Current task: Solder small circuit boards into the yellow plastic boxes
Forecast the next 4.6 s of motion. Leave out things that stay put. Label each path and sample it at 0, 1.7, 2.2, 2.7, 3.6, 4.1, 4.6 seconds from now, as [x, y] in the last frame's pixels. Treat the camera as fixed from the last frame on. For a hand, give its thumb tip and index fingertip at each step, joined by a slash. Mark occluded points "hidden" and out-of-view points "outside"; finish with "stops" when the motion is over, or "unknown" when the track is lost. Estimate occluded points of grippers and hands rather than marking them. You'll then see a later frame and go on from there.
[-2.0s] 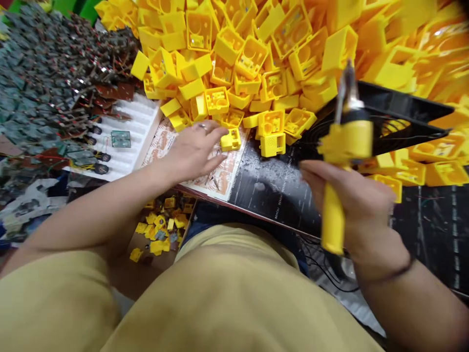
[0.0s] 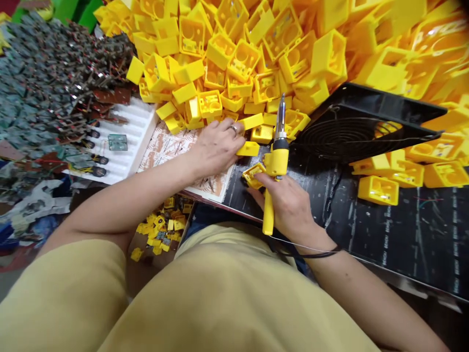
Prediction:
yellow soldering gun: [277, 163] [233, 161] [259, 168] [290, 177] [278, 200] [271, 213] [286, 212]
yellow plastic box: [254, 175] hidden [257, 191] stops
small green circuit board with buzzer: [117, 142] [192, 163] [175, 164] [160, 165] stops
left hand: [238, 153]/[236, 149] [176, 162]/[183, 169] [198, 163]/[187, 160] [184, 171]/[187, 171] [217, 183]/[218, 184] [216, 183]/[215, 185] [218, 183]/[213, 185]
right hand: [250, 192]/[252, 179] [221, 193]/[218, 179] unknown

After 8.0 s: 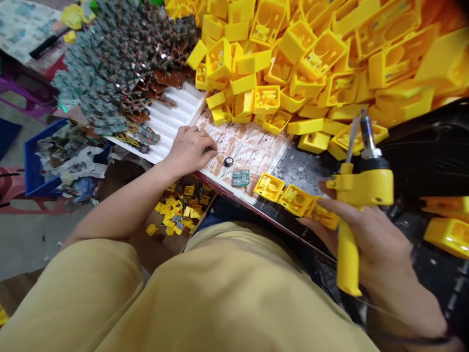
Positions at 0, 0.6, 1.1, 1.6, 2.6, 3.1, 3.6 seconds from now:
yellow soldering gun: [363, 188] [344, 175] [368, 186] [381, 243] [363, 232] [360, 219] [359, 225]
yellow plastic box: [269, 187] [269, 187] [260, 179] hidden hidden [254, 177] hidden
yellow plastic box: [296, 200] [296, 200] [296, 200] [281, 187] stops
left hand: [214, 151]/[212, 152] [211, 151]/[210, 151] [262, 176]/[256, 179] [267, 180]/[260, 184] [270, 181]/[260, 184] [265, 181]/[260, 184] [271, 174]/[266, 179]
right hand: [301, 218]/[313, 203] [285, 206]/[300, 186] [303, 214]/[316, 204] [380, 268]/[431, 241] [375, 258]/[387, 260] [361, 243]/[403, 220] [362, 251]/[372, 230]

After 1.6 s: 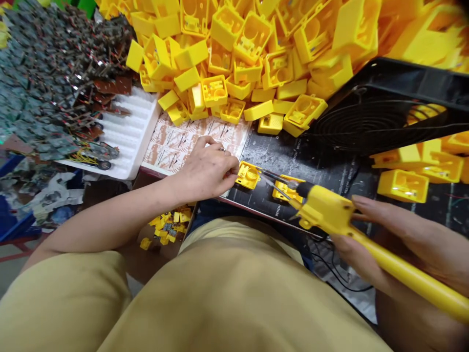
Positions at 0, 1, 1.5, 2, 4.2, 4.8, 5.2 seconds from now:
yellow soldering gun: [326, 210] [314, 204] [312, 192] [314, 197] [302, 172] [307, 164] [295, 161]
yellow plastic box: [286, 189] [286, 189] [286, 189] [286, 189] [273, 191] [275, 186] [269, 186]
yellow plastic box: hidden hidden hidden hidden [230, 111] [240, 171] [247, 178]
left hand: [233, 172]/[229, 177] [235, 173]/[229, 178] [228, 174]/[225, 177] [235, 166]/[233, 171] [210, 143]/[219, 137] [242, 188]/[250, 162] [245, 175]/[255, 138]
right hand: [332, 233]/[356, 200] [325, 225]/[333, 225] [318, 214]/[340, 185] [319, 220]/[323, 200] [270, 201]/[272, 189] [270, 198]/[275, 179] [262, 198]/[269, 178]

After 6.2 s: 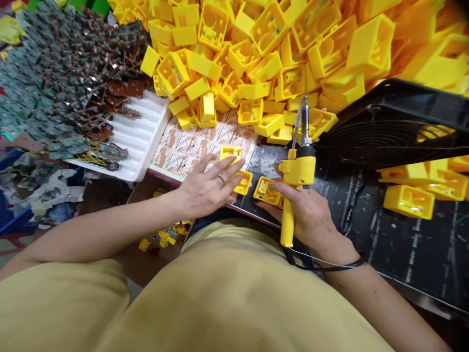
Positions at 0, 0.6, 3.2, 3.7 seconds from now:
yellow soldering gun: [298, 171] [296, 166] [353, 168] [314, 163]
yellow plastic box: [269, 192] [268, 190] [286, 189] [281, 189]
yellow plastic box: [241, 182] [262, 183] stops
yellow plastic box: [230, 155] [218, 142] [235, 174] [235, 174]
bunch of small green circuit boards: hidden hidden [212, 155] [212, 145]
left hand: [232, 192]/[240, 174] [219, 153]/[227, 140] [193, 153]/[214, 135] [204, 151]/[209, 131]
right hand: [264, 202]/[269, 184] [262, 201]/[270, 183] [290, 191]/[303, 177] [263, 199]/[275, 173]

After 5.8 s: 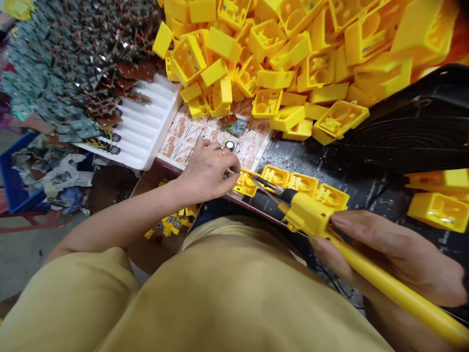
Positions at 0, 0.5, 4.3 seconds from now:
yellow soldering gun: [308, 215] [287, 211] [321, 225]
right hand: [307, 233]/[317, 227] [296, 229]/[311, 234] [327, 244]/[341, 213]

